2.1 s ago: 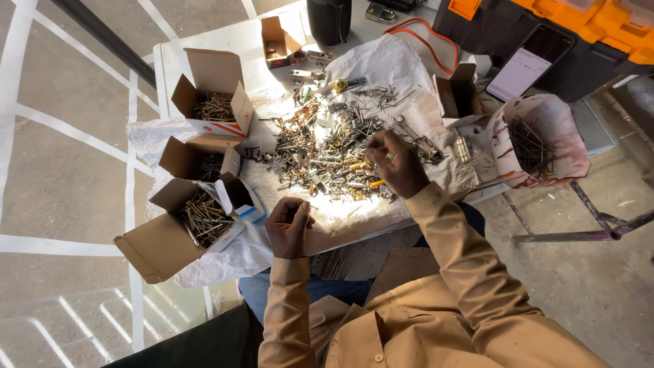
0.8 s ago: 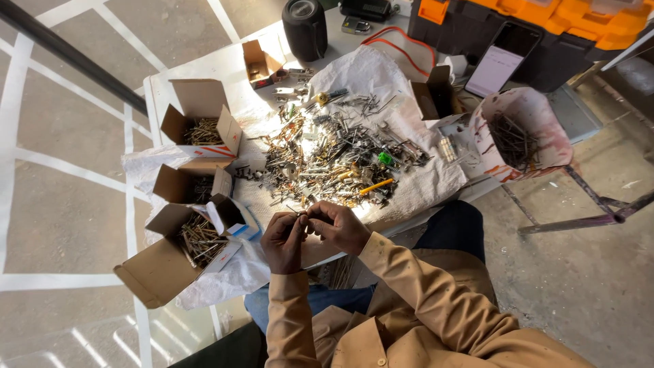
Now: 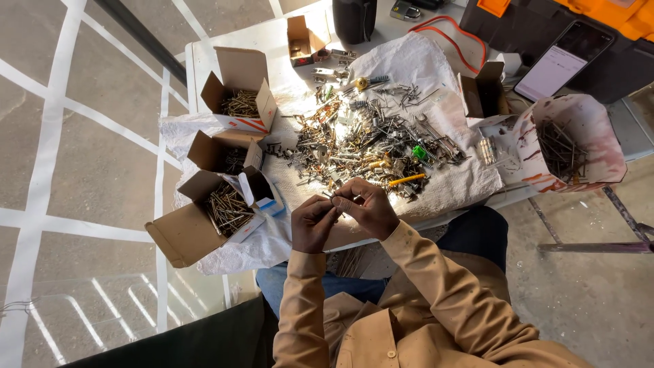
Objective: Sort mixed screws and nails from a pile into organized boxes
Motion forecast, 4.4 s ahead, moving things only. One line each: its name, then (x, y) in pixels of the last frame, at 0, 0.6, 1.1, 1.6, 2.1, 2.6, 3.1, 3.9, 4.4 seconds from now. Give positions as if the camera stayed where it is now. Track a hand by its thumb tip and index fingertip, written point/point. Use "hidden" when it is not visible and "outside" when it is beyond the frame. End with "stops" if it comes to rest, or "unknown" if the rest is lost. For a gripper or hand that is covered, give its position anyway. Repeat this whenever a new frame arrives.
left hand: (341, 204)/(340, 209) (328, 199)/(329, 210) (331, 203)/(329, 215) (330, 200)/(329, 207) (322, 199)/(324, 214) (329, 198)/(328, 212) (339, 202)/(340, 207) (331, 199)/(330, 204) (329, 198)/(328, 202)
right hand: (334, 196)/(335, 197) (333, 199)/(333, 204) (334, 207)/(333, 207) (333, 204)/(327, 203) (337, 200)/(327, 205) (335, 198)/(328, 194) (327, 195)/(324, 198) (317, 132)/(322, 132) (330, 137)/(333, 138)

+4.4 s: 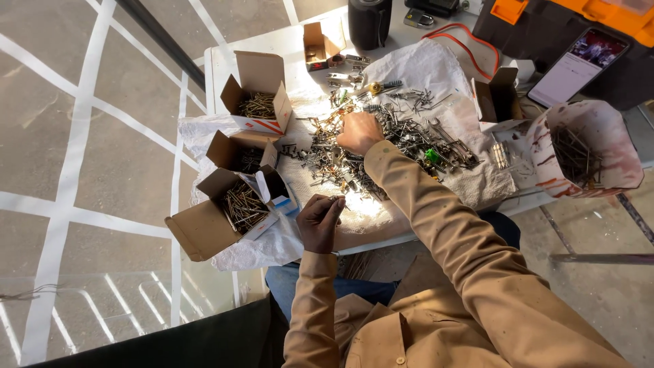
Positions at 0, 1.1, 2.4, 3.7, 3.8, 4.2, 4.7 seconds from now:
bunch of thin dark nails: (339, 208) (331, 194) hidden hidden hidden hidden hidden
left hand: (344, 197)/(343, 201) (328, 196)/(329, 203) (353, 208)/(352, 208) (355, 202)/(351, 208) (355, 202)/(351, 208) (354, 202)/(350, 208) (347, 196)/(347, 200)
right hand: (344, 139)/(347, 140) (345, 195)/(346, 194) (381, 209)/(381, 212) (404, 136)/(409, 128) (405, 130)/(408, 128) (396, 134)/(399, 134) (352, 162)/(353, 161)

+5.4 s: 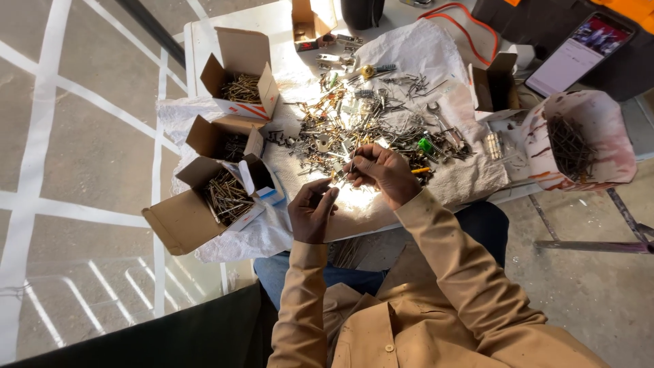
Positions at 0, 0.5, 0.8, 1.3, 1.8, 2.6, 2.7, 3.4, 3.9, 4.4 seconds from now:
left hand: (335, 188)/(330, 181) (327, 189)/(325, 190) (328, 188)/(327, 186) (319, 191)/(323, 194) (319, 185)/(321, 185) (319, 184)/(319, 183) (321, 185)/(321, 183) (328, 189)/(325, 192) stops
right hand: (354, 156)/(353, 156) (337, 178)/(335, 178) (332, 192)/(329, 191) (332, 185)/(335, 185) (360, 139)/(362, 146) (326, 183)/(322, 180) (327, 188)/(324, 186) (435, 94)/(431, 91) (421, 87)/(419, 82) (411, 102)/(415, 100)

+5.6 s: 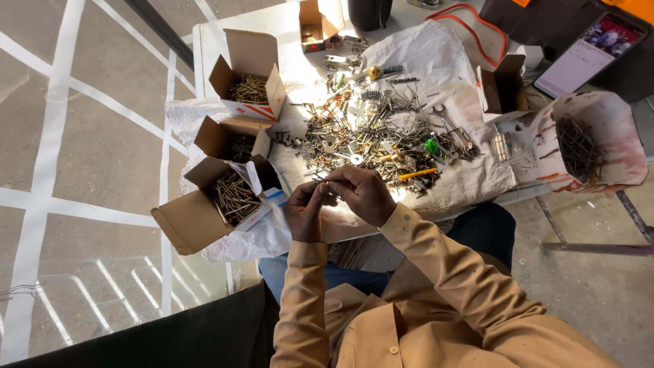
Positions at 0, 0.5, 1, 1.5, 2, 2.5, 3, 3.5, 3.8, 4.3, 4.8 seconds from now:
bunch of thin dark nails: (327, 188) (331, 197) (332, 195) (332, 197) (334, 197) (333, 194) (334, 196) (333, 197) (333, 195) (335, 203) (361, 208)
left hand: (324, 185)/(323, 186) (328, 189)/(326, 187) (321, 188)/(320, 187) (323, 189)/(322, 187) (324, 190)/(323, 188) (326, 188)/(324, 186) (329, 188)/(326, 186) (331, 189)/(328, 189) (334, 193)/(332, 195) (330, 191)/(333, 199) (368, 203)/(368, 200)
right hand: (329, 182)/(326, 180) (332, 197)/(332, 193) (401, 112)/(405, 107) (404, 116)/(405, 114) (414, 120)/(410, 118) (339, 179)/(340, 172) (333, 189)/(336, 183) (332, 195)/(329, 193) (339, 198)/(339, 204) (347, 195)/(335, 196) (364, 187)/(351, 187)

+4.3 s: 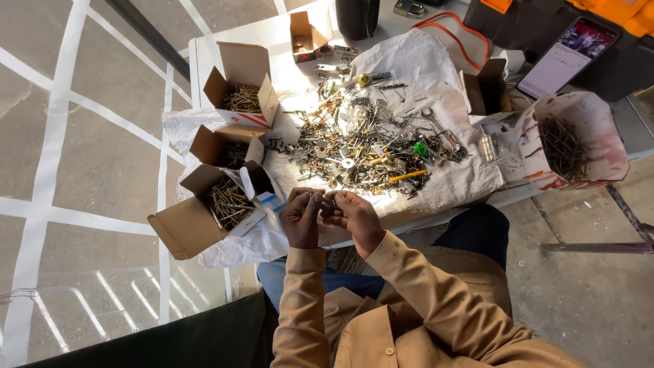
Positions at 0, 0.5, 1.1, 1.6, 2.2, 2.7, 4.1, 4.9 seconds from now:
bunch of thin dark nails: (325, 203) (349, 207) (337, 214) (338, 192) (327, 202) (347, 201) hidden hidden
left hand: (320, 192)/(323, 200) (357, 202)/(356, 199) (347, 210)/(347, 207) (324, 189)/(325, 187) (327, 199)/(330, 197) (351, 203)/(354, 204) (345, 184)/(341, 187) (341, 183)/(335, 188)
right hand: (337, 196)/(325, 197) (350, 187)/(340, 188) (348, 194)/(333, 204) (355, 193)/(348, 199) (367, 200)/(364, 172) (353, 203)/(344, 202) (555, 137)/(555, 133) (351, 173)/(347, 157)

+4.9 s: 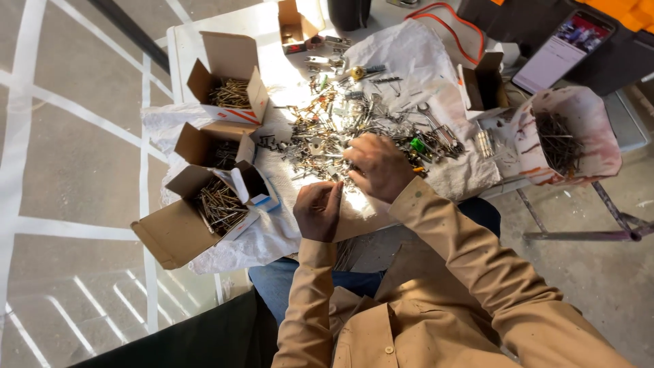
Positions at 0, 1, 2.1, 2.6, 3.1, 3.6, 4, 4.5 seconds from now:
dark ribbed metal piece: (375, 70) (375, 70) (375, 70) (375, 70) (376, 71) (376, 90) hidden hidden
left hand: (343, 182)/(337, 188) (342, 180)/(337, 189) (303, 182)/(313, 188) (308, 181)/(316, 186) (307, 178)/(315, 184) stops
right hand: (351, 172)/(347, 155) (344, 110)/(342, 106) (391, 152)/(403, 136) (351, 156)/(360, 125) (385, 78)/(377, 68) (371, 97)/(372, 89) (370, 85)/(375, 80) (385, 88)/(386, 89)

